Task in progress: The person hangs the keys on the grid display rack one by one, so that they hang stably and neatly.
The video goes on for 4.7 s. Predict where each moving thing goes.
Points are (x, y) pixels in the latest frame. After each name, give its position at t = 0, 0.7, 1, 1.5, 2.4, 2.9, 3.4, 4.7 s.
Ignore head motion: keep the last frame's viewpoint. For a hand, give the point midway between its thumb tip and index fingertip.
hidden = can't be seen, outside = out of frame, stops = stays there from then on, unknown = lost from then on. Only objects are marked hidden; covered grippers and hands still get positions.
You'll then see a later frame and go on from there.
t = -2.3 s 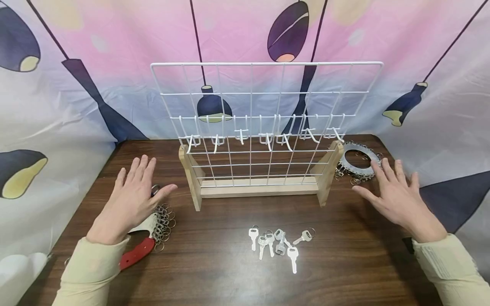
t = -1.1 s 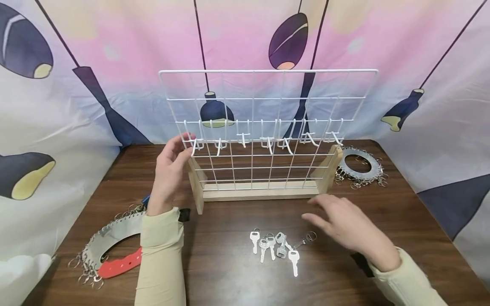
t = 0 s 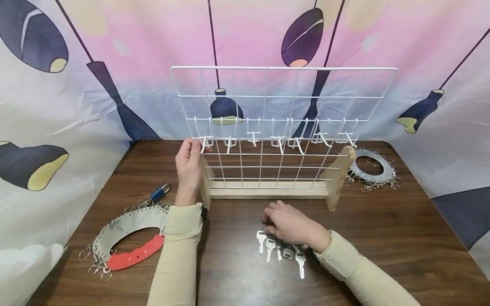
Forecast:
silver key with ring: (261, 241) (261, 241) (261, 241) (261, 241) (260, 241) (260, 241) (260, 241) (247, 224)
left hand: (194, 142) (198, 146) (199, 147) (199, 157) stops
right hand: (259, 228) (260, 228) (261, 229) (260, 228) (258, 230) (258, 234) (259, 235) (246, 222)

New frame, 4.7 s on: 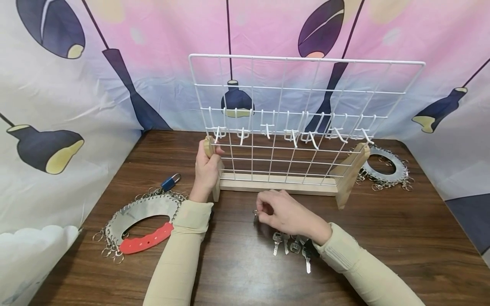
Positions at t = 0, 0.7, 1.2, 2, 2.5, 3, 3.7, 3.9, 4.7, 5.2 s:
silver key with ring: (256, 218) (244, 200) (241, 185) (227, 173) (220, 162) (216, 157) (217, 155) (218, 149) stops
right hand: (255, 215) (241, 197) (239, 182) (224, 166) (216, 155) (214, 150) (216, 153) (216, 172) (279, 223) (280, 230)

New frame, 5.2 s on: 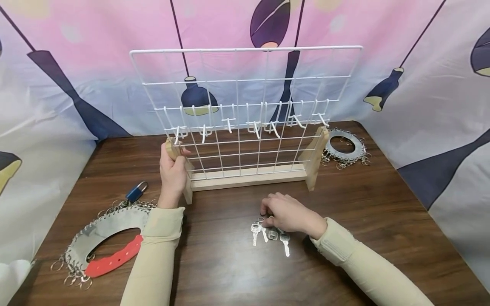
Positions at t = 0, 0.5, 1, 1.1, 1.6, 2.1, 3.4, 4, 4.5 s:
silver key with ring: (263, 231) (263, 231) (263, 231) (263, 231) (262, 234) (260, 231) (241, 210) (231, 192) (216, 181)
right hand: (256, 222) (256, 225) (255, 223) (255, 223) (252, 224) (251, 221) (240, 209) (229, 187) (216, 174)

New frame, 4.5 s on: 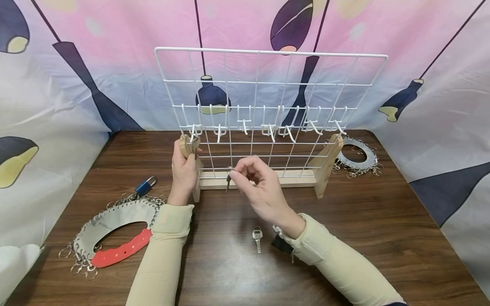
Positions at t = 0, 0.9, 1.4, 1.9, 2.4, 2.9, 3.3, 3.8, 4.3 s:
silver key with ring: (228, 181) (221, 162) (221, 157) hidden hidden hidden hidden hidden (220, 156)
right hand: (228, 174) (217, 156) (212, 153) (209, 151) (207, 150) (206, 150) (207, 149) (207, 154) (205, 155)

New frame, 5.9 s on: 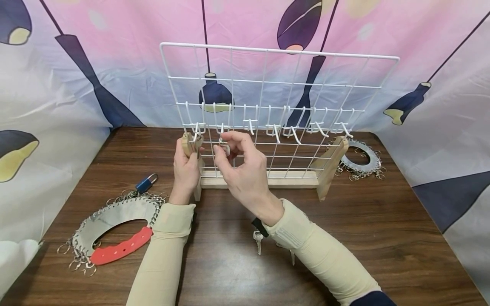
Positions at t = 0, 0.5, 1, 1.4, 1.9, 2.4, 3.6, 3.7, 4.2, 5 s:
right hand: (213, 143) (212, 144) (229, 166) (251, 203) (251, 230) (252, 232) (256, 232) (256, 232) (250, 224) (260, 223)

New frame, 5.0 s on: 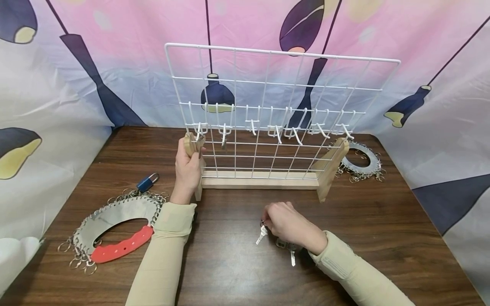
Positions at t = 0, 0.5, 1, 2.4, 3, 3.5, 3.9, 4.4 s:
silver key with ring: (262, 234) (264, 237) (263, 237) (248, 181) (250, 166) (249, 156) (251, 155) (252, 151)
right hand: (260, 223) (262, 229) (262, 229) (246, 180) (248, 160) (250, 149) (251, 144) (250, 142)

